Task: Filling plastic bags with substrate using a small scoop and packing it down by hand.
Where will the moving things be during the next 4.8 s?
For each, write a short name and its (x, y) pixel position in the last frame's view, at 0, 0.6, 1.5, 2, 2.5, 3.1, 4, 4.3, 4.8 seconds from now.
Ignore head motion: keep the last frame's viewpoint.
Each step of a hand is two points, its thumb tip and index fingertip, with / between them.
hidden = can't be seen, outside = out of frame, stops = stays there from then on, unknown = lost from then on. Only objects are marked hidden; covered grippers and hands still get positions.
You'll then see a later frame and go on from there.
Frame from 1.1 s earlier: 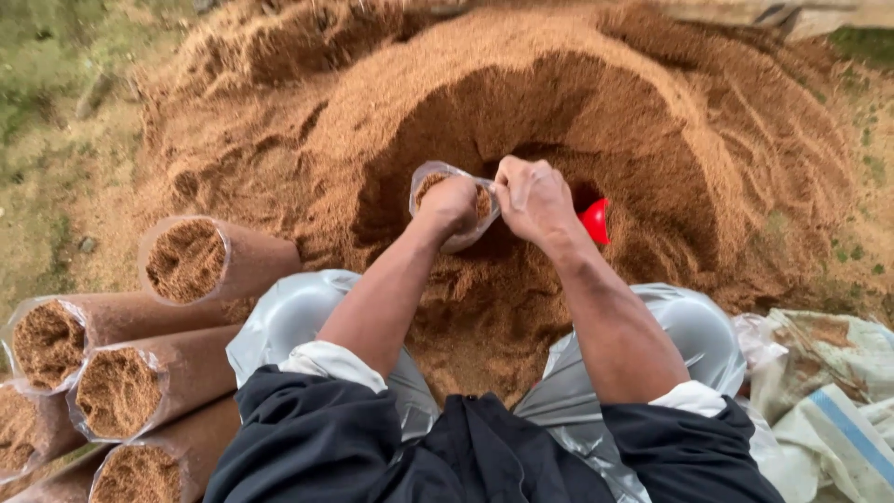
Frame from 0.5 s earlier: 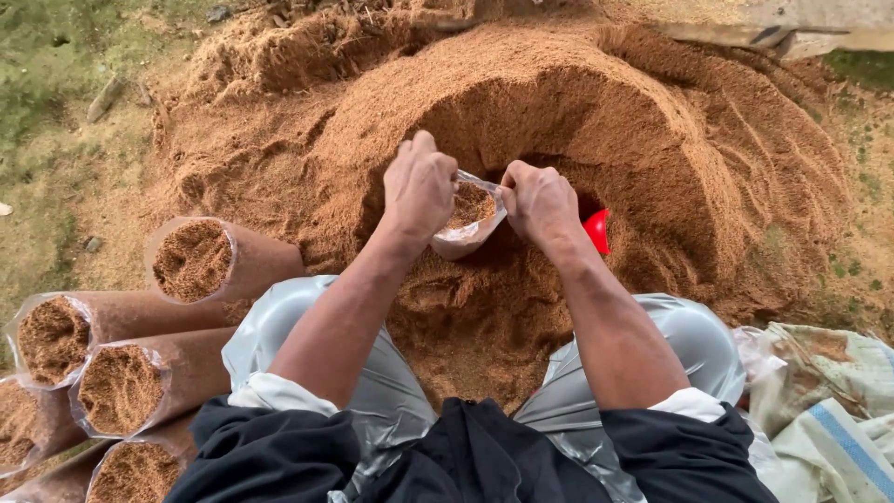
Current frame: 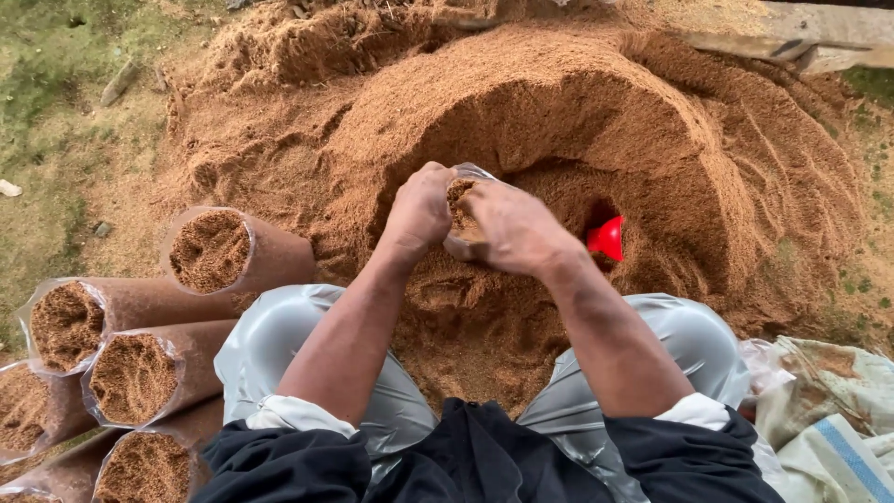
clear plastic bag of substrate: (467, 211) (474, 211) (471, 200) (470, 197) (470, 197) (485, 193) (502, 183) stops
small red plastic scoop: (606, 239) (606, 239) (598, 215) (587, 210) (595, 244) (562, 248) (595, 167) (569, 149) (558, 148)
left hand: (436, 198)/(457, 188) (439, 201)/(456, 193) (450, 196)/(423, 180) (442, 181)/(424, 199) (436, 186)/(425, 200) (459, 192)/(446, 205) (491, 184)/(482, 195) (500, 183)/(495, 197) (482, 180)/(484, 197)
right hand: (467, 241)/(471, 207) (486, 208)/(491, 185) (591, 213)/(618, 215) (591, 213)/(615, 203) (580, 249)/(608, 239) (549, 232)/(571, 242) (611, 175)/(612, 169) (562, 162)/(586, 139) (545, 180)/(579, 139)

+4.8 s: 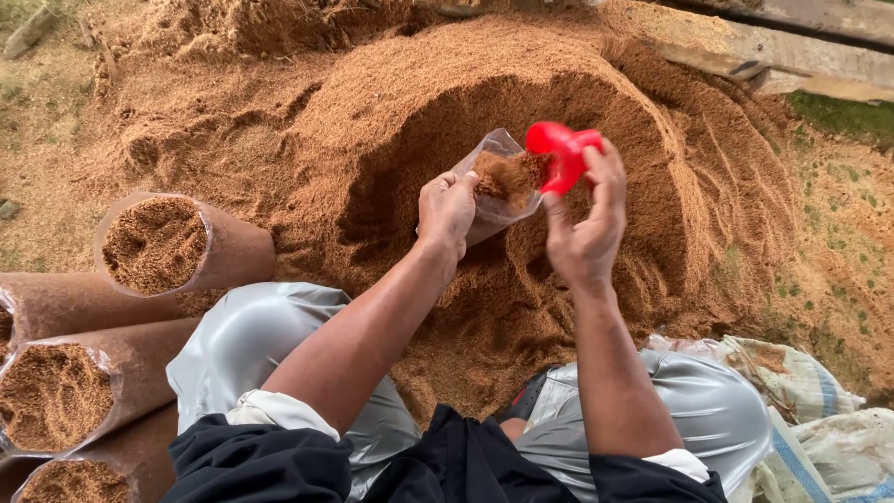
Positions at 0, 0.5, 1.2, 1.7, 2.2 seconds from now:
small red plastic scoop: (562, 155) (585, 218) (584, 184) (556, 157) (594, 158)
right hand: (549, 188)/(585, 149) (578, 221)/(608, 220) (595, 189)/(598, 186) (549, 176)/(577, 144) (582, 179)/(618, 155)

